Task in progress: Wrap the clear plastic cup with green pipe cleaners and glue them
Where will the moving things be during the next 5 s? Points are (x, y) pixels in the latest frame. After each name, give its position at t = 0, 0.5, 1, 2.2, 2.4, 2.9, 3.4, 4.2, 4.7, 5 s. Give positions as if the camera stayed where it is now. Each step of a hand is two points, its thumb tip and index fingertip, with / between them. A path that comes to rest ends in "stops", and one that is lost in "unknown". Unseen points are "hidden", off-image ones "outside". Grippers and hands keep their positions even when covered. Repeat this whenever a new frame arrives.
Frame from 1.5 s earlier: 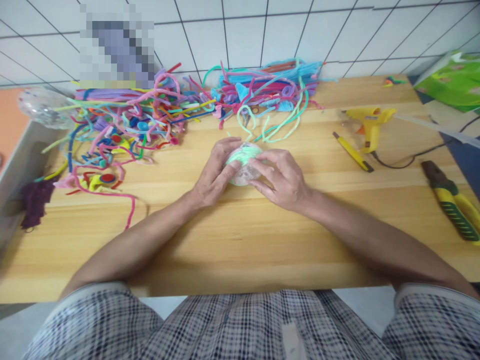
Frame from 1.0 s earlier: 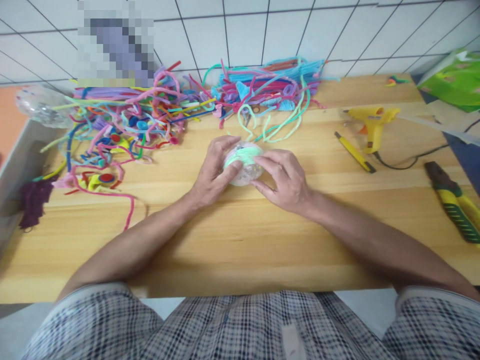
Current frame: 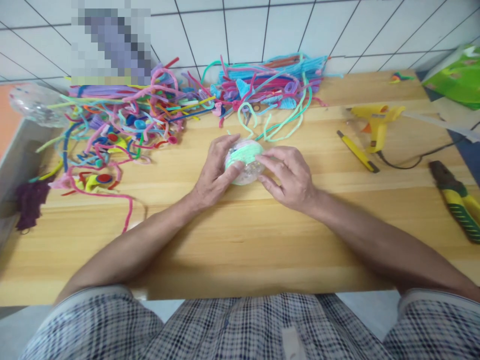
left hand: (239, 167)/(240, 138) (242, 169)/(235, 143) (240, 167)/(231, 144) (238, 164)/(240, 141) (243, 165)/(240, 142) (243, 167)/(239, 144) (238, 162)/(239, 143) (246, 165)/(240, 143) (244, 163)/(242, 141) (239, 161)/(236, 141)
right hand: (258, 178)/(251, 158) (258, 180)/(250, 159) (260, 177)/(246, 162) (264, 164)/(247, 162) (265, 166)/(248, 162) (268, 162)/(251, 160) (267, 166)/(249, 161) (265, 172)/(247, 165) (265, 168)/(255, 152) (281, 155)/(275, 140)

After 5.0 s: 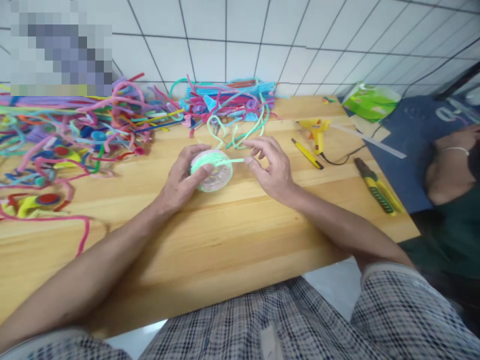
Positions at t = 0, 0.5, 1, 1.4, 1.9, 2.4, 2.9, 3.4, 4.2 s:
yellow hot glue gun: (316, 128) (315, 129) (288, 152) (251, 182) (240, 182) (242, 182) (247, 184) (250, 185) (251, 178)
left hand: (211, 167)/(207, 150) (202, 157)/(203, 145) (203, 157)/(205, 146) (203, 156)/(205, 145) (202, 157)/(204, 144) (205, 160)/(207, 146) (206, 158)/(206, 146) stops
right hand: (247, 159)/(240, 147) (310, 148)/(323, 137) unknown

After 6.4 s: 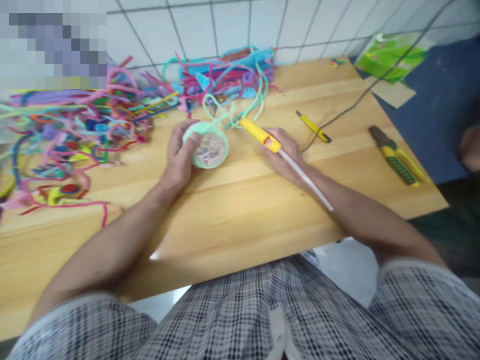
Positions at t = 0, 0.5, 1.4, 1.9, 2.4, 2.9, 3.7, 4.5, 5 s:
yellow hot glue gun: (261, 136) (247, 156) (244, 162) (246, 162) (245, 162) (242, 165) stops
left hand: (194, 135)/(195, 125) (202, 139)/(201, 125) (202, 140)/(203, 126) (201, 140)/(202, 125) (202, 141)/(203, 126) stops
right hand: (259, 144)/(255, 134) (250, 159)/(241, 146) (247, 163)/(238, 152) stops

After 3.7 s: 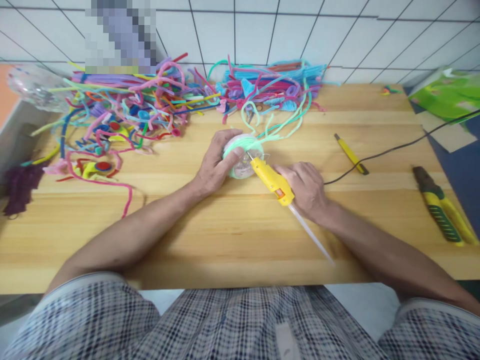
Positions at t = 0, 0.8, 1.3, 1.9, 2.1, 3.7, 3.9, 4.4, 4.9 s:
yellow hot glue gun: (272, 181) (273, 181) (272, 182) (274, 181) (274, 181) (273, 183) (275, 179) (384, 98) (382, 109)
right hand: (277, 184)/(271, 167) (277, 182)/(270, 168) (278, 184)/(271, 169) (279, 182)/(271, 169) (279, 182)/(272, 169) (277, 185)/(271, 171) (278, 183)/(271, 169) (363, 117)/(362, 115) (360, 134)/(367, 136)

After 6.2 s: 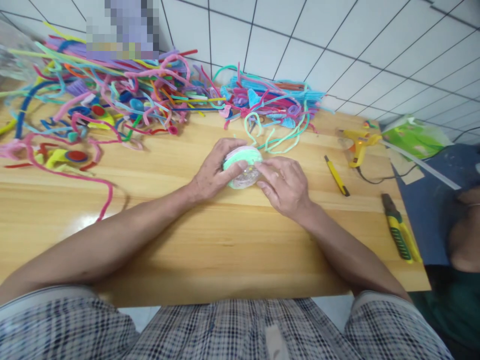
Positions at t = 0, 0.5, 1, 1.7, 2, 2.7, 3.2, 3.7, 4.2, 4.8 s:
left hand: (246, 166)/(247, 145) (249, 168)/(249, 147) (250, 170)/(248, 148) (243, 164)/(251, 148) (249, 173)/(250, 147) (248, 173)/(250, 146) (244, 177)/(247, 143) (243, 178)/(247, 147) (246, 172)/(246, 147) (246, 171)/(245, 148)
right hand: (259, 182)/(250, 164) (270, 173)/(252, 167) (269, 171)/(254, 171) (272, 172)/(256, 169) (273, 172)/(255, 169) (264, 170)/(246, 167) (264, 170)/(246, 167) (262, 170)/(246, 168) (265, 170)/(247, 168) (261, 171)/(247, 168)

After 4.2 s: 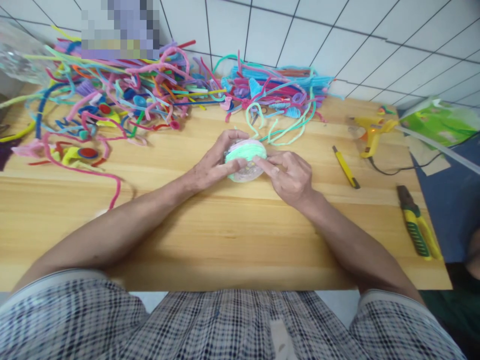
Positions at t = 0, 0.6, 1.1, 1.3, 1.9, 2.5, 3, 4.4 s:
right hand: (267, 162)/(248, 160) (262, 163)/(247, 160) (269, 165)/(251, 160) (267, 165)/(250, 162) (268, 167)/(251, 162) (264, 170)/(247, 161) stops

